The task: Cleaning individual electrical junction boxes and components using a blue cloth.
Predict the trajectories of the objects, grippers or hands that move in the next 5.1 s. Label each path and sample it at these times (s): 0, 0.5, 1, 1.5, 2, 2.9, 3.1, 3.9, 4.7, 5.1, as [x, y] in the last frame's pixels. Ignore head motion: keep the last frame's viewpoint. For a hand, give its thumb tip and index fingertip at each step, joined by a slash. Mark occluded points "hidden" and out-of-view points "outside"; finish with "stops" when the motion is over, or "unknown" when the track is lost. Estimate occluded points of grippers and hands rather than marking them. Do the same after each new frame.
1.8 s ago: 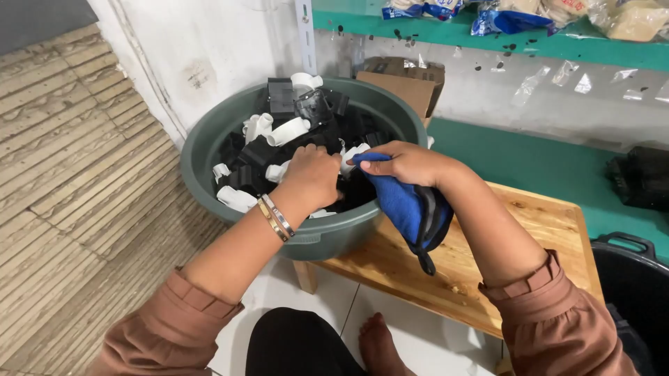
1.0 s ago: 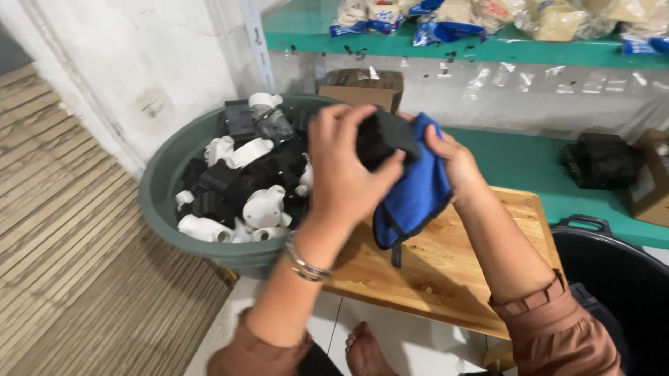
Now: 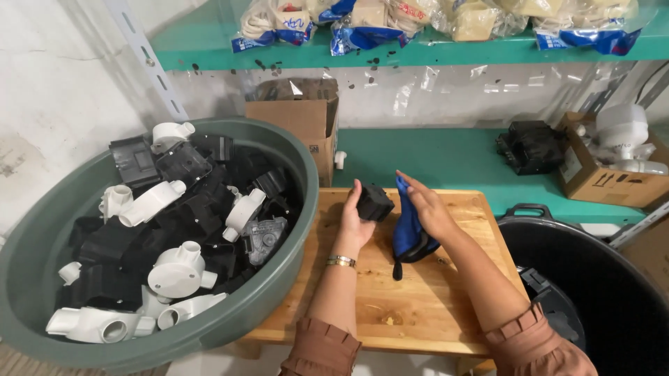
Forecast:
blue cloth with black trim: [410, 228] [390, 241] [390, 244] [384, 249] [392, 247] [397, 238] [391, 245] [399, 253] [410, 243] [408, 252]
black plastic junction box: [374, 203] [367, 205] [361, 202] [357, 200] [361, 201] [370, 204] [371, 205] [364, 203] [367, 207] [369, 206]
left hand: [359, 179]/[366, 187] [358, 184]/[357, 177] [348, 183]/[356, 181] [341, 184]/[350, 180] [347, 184]/[354, 180] [358, 186]/[369, 181] [365, 186]/[375, 182] [348, 184]/[361, 183] [358, 183]/[371, 183] [359, 184]/[370, 187]
right hand: [412, 189]/[395, 172] [381, 208]/[375, 190] [375, 213]/[370, 202] [370, 215]/[366, 203] [379, 211]/[375, 201] [390, 200]/[385, 192] [378, 209]/[373, 198] [376, 215]/[367, 210] [384, 209]/[385, 205] [380, 216]/[371, 213]

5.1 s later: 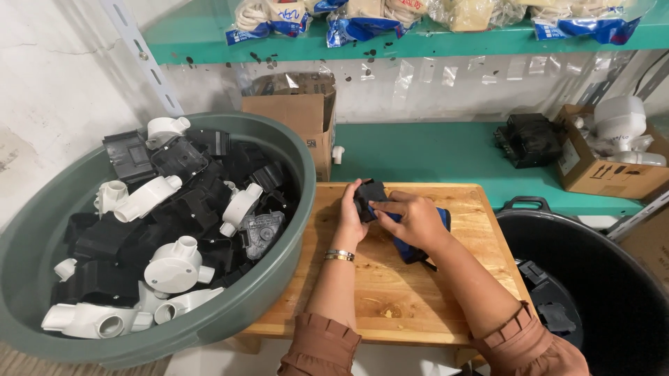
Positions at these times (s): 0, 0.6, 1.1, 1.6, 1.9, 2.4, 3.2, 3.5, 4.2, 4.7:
blue cloth with black trim: [410, 244] [413, 239] [417, 239] [418, 241] [449, 216] [455, 214] [447, 218] [453, 223] [448, 221] [446, 220]
black plastic junction box: [369, 200] [371, 202] [372, 202] [367, 200] [375, 209] [372, 203] [377, 212] [372, 202] [366, 195] [366, 195]
left hand: [359, 177]/[370, 180] [364, 179]/[376, 180] [365, 178]/[375, 180] [358, 176]/[368, 180] [373, 184]/[379, 189] [364, 179]/[375, 182] [378, 186]/[385, 195] [363, 179]/[373, 184] [356, 184]/[356, 179] [353, 183]/[352, 180]
right hand: [380, 209]/[372, 206] [383, 204]/[381, 201] [389, 203]/[389, 200] [387, 208]/[387, 204] [386, 198]/[382, 192] [393, 197]/[389, 193] [382, 211]/[379, 206] [390, 212]/[392, 207] [386, 204]/[390, 199] [383, 202]/[388, 200]

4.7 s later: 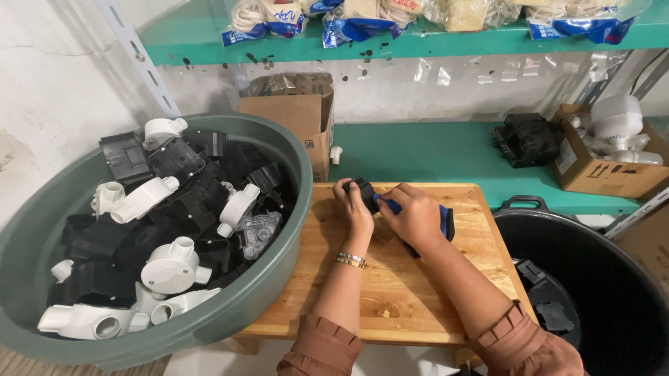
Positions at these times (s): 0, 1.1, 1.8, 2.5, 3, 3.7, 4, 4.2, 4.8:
left hand: [351, 184]/[350, 181] [341, 186]/[345, 185] [340, 183]/[353, 188] [339, 184]/[348, 189] [344, 180]/[338, 191] [362, 173]/[353, 178] [373, 179]/[358, 178] [367, 180]/[357, 177] [360, 179]/[358, 182]
right hand: [381, 202]/[386, 200] [393, 191]/[396, 191] [374, 207]/[374, 205] [376, 203]/[375, 202] [381, 201]/[383, 199] [378, 203]/[378, 202] [382, 200]/[385, 198] [380, 204]/[379, 202] [393, 193]/[388, 192]

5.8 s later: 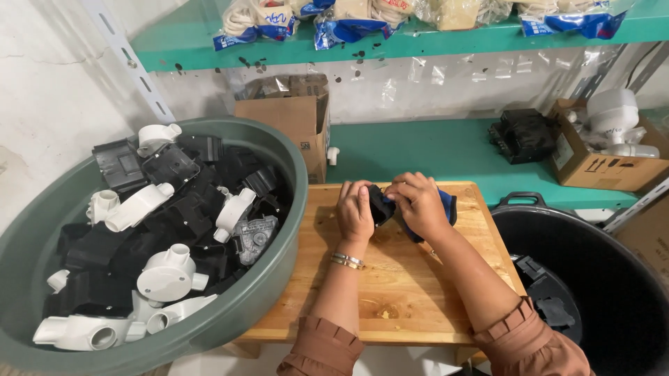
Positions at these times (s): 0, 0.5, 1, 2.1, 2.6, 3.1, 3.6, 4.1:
blue cloth with black trim: [445, 208] [446, 200] [457, 197] [446, 201] [457, 202] [420, 220] [424, 224] [448, 200]
black plastic junction box: [378, 205] [380, 207] [377, 207] [381, 209] [377, 206] [376, 199] [372, 189] [380, 194]
left hand: [361, 186]/[370, 185] [365, 186]/[370, 188] [359, 183]/[370, 187] [362, 182]/[375, 190] [354, 180]/[369, 185] [396, 193]/[367, 185] [394, 200]/[370, 170] [395, 212]/[367, 162]

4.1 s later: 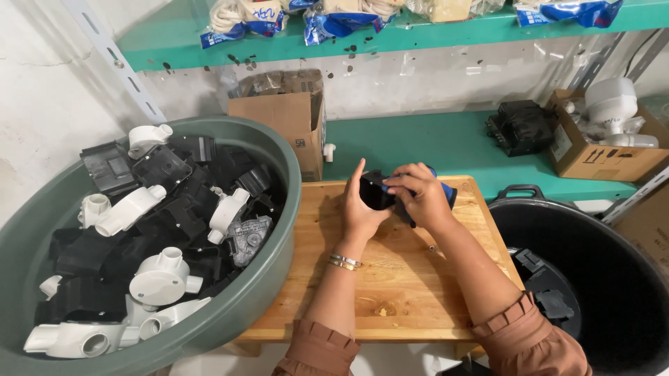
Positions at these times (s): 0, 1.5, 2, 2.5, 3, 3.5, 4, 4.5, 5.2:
blue cloth with black trim: [444, 194] [468, 192] [474, 198] [471, 194] [473, 195] [469, 195] [477, 193] [427, 190] [439, 205]
black plastic junction box: [376, 190] [393, 196] [395, 198] [402, 205] [408, 206] [407, 207] [399, 194] [382, 184] [370, 189]
left hand: [392, 207]/[362, 158] [386, 219]/[387, 167] [389, 220]/[394, 167] [393, 222]/[402, 167] [396, 222]/[406, 170] [393, 224]/[400, 170] [410, 217]/[374, 160] [356, 177]/[387, 178] [354, 176]/[372, 178]
right hand: [388, 187]/[388, 183] [410, 181]/[409, 182] [418, 169]/[420, 165] [414, 179]/[414, 179] [413, 178]/[416, 184] [407, 180]/[414, 190] [425, 167]/[422, 171] [434, 157]/[426, 156] [382, 184]/[382, 187]

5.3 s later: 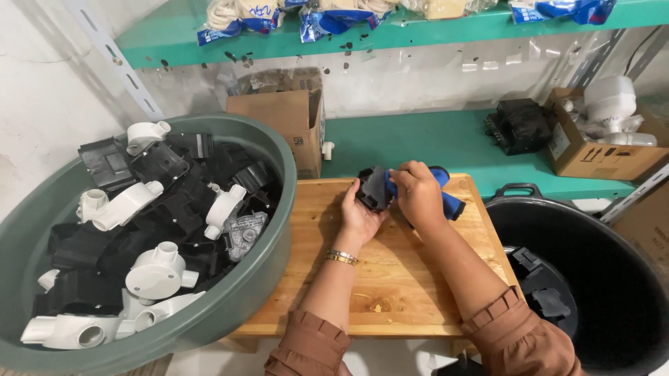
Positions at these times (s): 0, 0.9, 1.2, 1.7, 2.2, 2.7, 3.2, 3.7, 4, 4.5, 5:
blue cloth with black trim: [447, 201] [438, 209] [454, 206] [434, 213] [443, 218] [394, 209] [407, 207] [404, 215] [410, 202] stops
left hand: [357, 176]/[377, 180] [364, 174]/[376, 177] [353, 172]/[363, 173] [368, 174]/[370, 179] [371, 173]/[351, 175] [365, 173]/[356, 169] [362, 173]/[353, 169] [393, 188]/[366, 169] [400, 196]/[375, 169] [389, 201]/[375, 165] [390, 203]/[356, 155]
right hand: [392, 175]/[392, 176] [383, 183]/[383, 182] [400, 178]/[401, 178] [381, 189]/[380, 193] [387, 192]/[387, 194] [389, 182]/[388, 174] [402, 178]/[402, 175] [394, 178]/[392, 180] [409, 168]/[408, 171] stops

